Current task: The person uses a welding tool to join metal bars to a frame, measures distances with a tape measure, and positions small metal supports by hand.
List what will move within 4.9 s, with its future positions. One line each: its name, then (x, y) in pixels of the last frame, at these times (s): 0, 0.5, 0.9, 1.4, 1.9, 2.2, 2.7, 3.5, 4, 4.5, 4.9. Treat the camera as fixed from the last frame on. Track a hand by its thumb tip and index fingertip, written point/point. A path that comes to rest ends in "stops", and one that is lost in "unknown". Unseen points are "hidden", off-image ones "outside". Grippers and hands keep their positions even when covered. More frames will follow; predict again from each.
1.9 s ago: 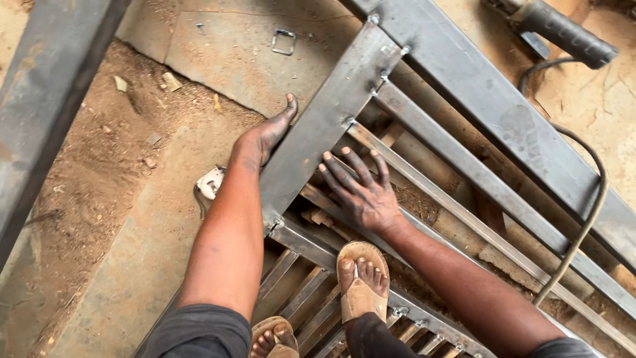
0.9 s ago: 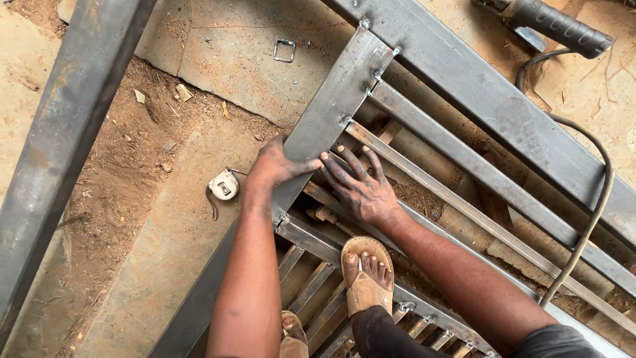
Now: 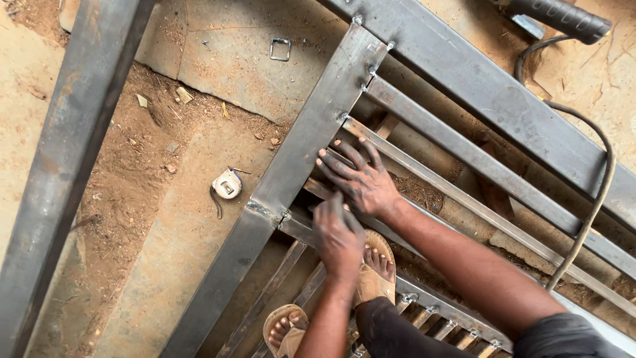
welding electrode holder with black handle: (555, 14) (555, 14) (512, 16) (434, 156) (371, 199) (372, 197) (374, 198) (378, 194) (381, 195) stops
left hand: (345, 209)/(339, 195) (373, 231)/(373, 189) (381, 221)/(374, 184) (395, 226)/(380, 189) (381, 212)/(375, 188) (387, 216)/(382, 188) (385, 223)/(382, 205) (399, 230)/(391, 201) (403, 234)/(392, 210) (391, 223)/(381, 200) (391, 224)/(384, 203)
right hand: (339, 193)/(320, 163) (390, 123)/(385, 95) (511, 36)/outside (447, 168)/(446, 150) (386, 218)/(383, 182) (385, 217)/(387, 186) (385, 217)/(387, 185) (388, 216)/(386, 182) (393, 215)/(394, 181) (389, 214)/(386, 179) (393, 216)/(395, 185)

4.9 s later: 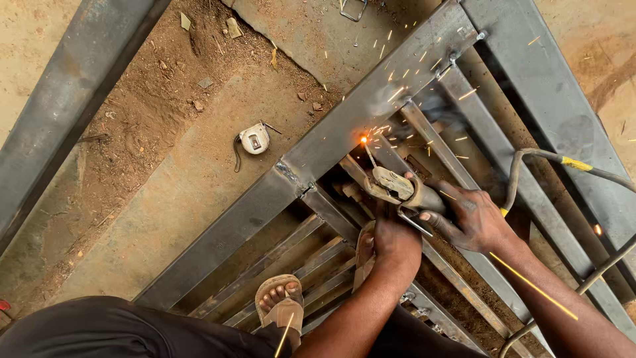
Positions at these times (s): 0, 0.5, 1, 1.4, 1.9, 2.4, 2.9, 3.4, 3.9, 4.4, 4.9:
welding electrode holder with black handle: (419, 195) (418, 193) (418, 189) (464, 177) (628, 15) (604, 25) stops
white tape measure: (254, 139) (254, 139) (254, 139) (254, 139) (254, 139) (257, 129) (317, 212) (275, 239) (259, 249) stops
thin rusty square steel bar: (448, 271) (448, 271) (448, 271) (448, 271) (448, 271) (448, 271) (448, 271) (448, 271) (377, 174) stops
left hand: (410, 223)/(407, 201) (411, 230)/(410, 202) (415, 234)/(412, 207) (418, 222)/(417, 184) (303, 160)/(288, 148) (271, 141)/(249, 117) (330, 215)/(324, 204) (293, 228)/(292, 220) (269, 240)/(268, 239) stops
right hand: (422, 219)/(432, 188) (420, 216)/(424, 181) (420, 214)/(428, 183) (455, 199)/(476, 161) (596, 65)/(619, 46) unknown

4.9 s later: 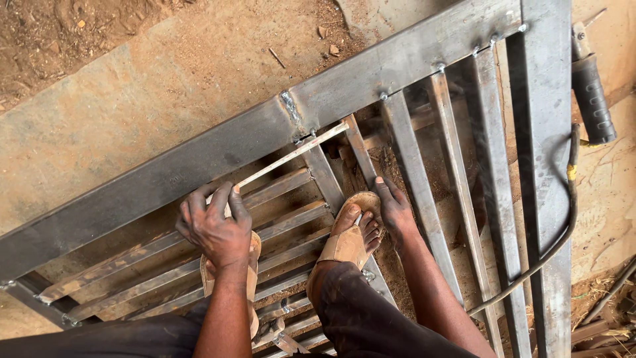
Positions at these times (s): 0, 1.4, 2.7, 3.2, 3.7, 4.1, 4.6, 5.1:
white tape measure: (219, 201) (264, 181) (236, 194) (221, 195) (222, 194) (219, 191) (214, 151) (206, 159)
left hand: (237, 191)/(233, 190) (279, 177)/(275, 174) (251, 186)/(247, 183) (236, 186)/(233, 184) (237, 186)/(234, 183) (236, 174)/(214, 166) (238, 134)/(207, 123) (365, 168)/(354, 160)
right hand: (380, 179)/(381, 179) (364, 168)/(373, 160) (366, 167)/(373, 159) stops

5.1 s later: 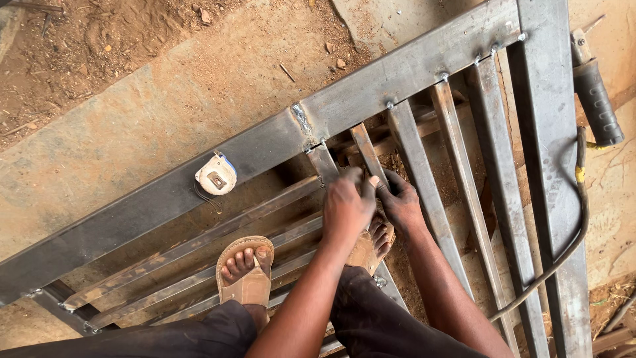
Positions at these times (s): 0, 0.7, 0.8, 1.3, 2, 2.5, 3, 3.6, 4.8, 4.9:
thin rusty square steel bar: (371, 159) (371, 160) (372, 160) (371, 161) (417, 268) (417, 265) (417, 262) (393, 196) (381, 172) (385, 175)
left hand: (370, 181)/(359, 172) (373, 177)/(354, 158) (374, 178)/(355, 158) (374, 180)/(369, 168) (350, 151)/(356, 152) (338, 148)/(352, 155) (340, 147)/(351, 152) (349, 152)/(370, 171) (64, 29)/(55, 37) (80, 29)/(57, 33)
right hand: (375, 180)/(378, 171) (374, 180)/(379, 171) (373, 179)/(379, 171) (375, 182)/(378, 173) (359, 163)/(359, 129) (355, 167)/(357, 129) (355, 160)/(359, 123) (365, 109)/(367, 87) (388, 188)/(393, 178) (390, 190)/(395, 181)

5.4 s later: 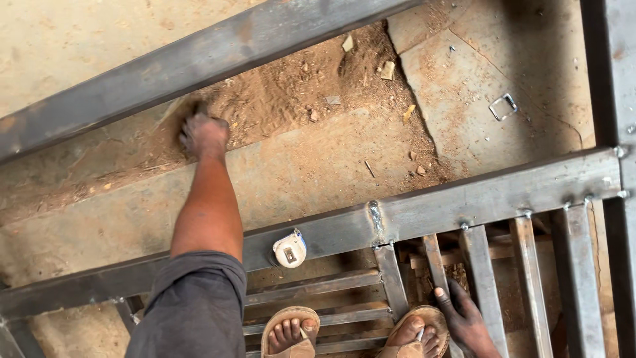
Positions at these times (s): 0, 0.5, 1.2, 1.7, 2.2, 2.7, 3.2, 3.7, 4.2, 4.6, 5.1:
thin rusty square steel bar: (437, 273) (435, 272) (425, 261) (428, 265) (430, 266) (431, 265) (430, 265) (426, 264) (428, 264) outside (433, 249)
short thin brown stick: hidden (222, 123) (392, 269) (396, 268) hidden hidden hidden hidden hidden hidden hidden
left hand: (224, 119)/(202, 107) (222, 128)/(222, 120) (373, 278)/(376, 267) (379, 290)/(381, 274) (419, 285)/(418, 259) (426, 287)/(409, 254) (426, 285)/(405, 250) (425, 288)/(402, 252) (425, 292)/(420, 264) (445, 280)/(437, 238) (446, 268)/(439, 229)
right hand: (439, 292)/(449, 282) (435, 289)/(448, 279) (420, 279)/(429, 266) (423, 285)/(435, 270) (427, 281)/(434, 267) (433, 277)/(434, 272) (432, 276)/(432, 269) (430, 275)/(428, 269) (432, 274)/(425, 271) (432, 270)/(429, 263) (435, 266)/(437, 258)

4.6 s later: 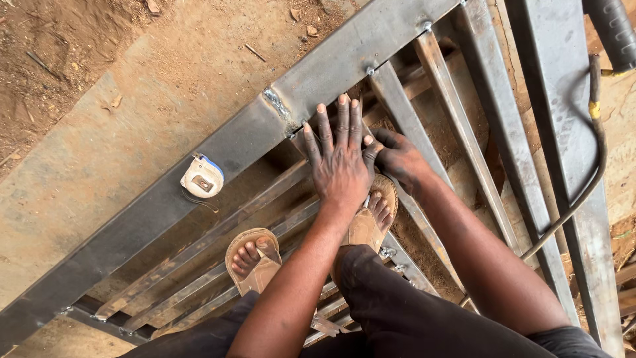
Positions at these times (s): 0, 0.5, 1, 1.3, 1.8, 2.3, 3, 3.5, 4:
thin rusty square steel bar: (422, 229) (360, 119) (358, 129) (351, 127) (335, 99) hidden hidden hidden (480, 98)
small splintered wooden stick: hidden hidden hidden hidden hidden outside outside outside (535, 16)
left hand: (377, 143)/(353, 103) (369, 128)/(345, 88) (274, 75)/(258, 44) outside outside outside outside outside outside
right hand: (366, 141)/(363, 136) (368, 136)/(371, 128) (355, 147)/(361, 144) (349, 142)/(355, 144) (344, 117)/(349, 117) (416, 72)/(409, 64) outside outside (523, 60)/(519, 40)

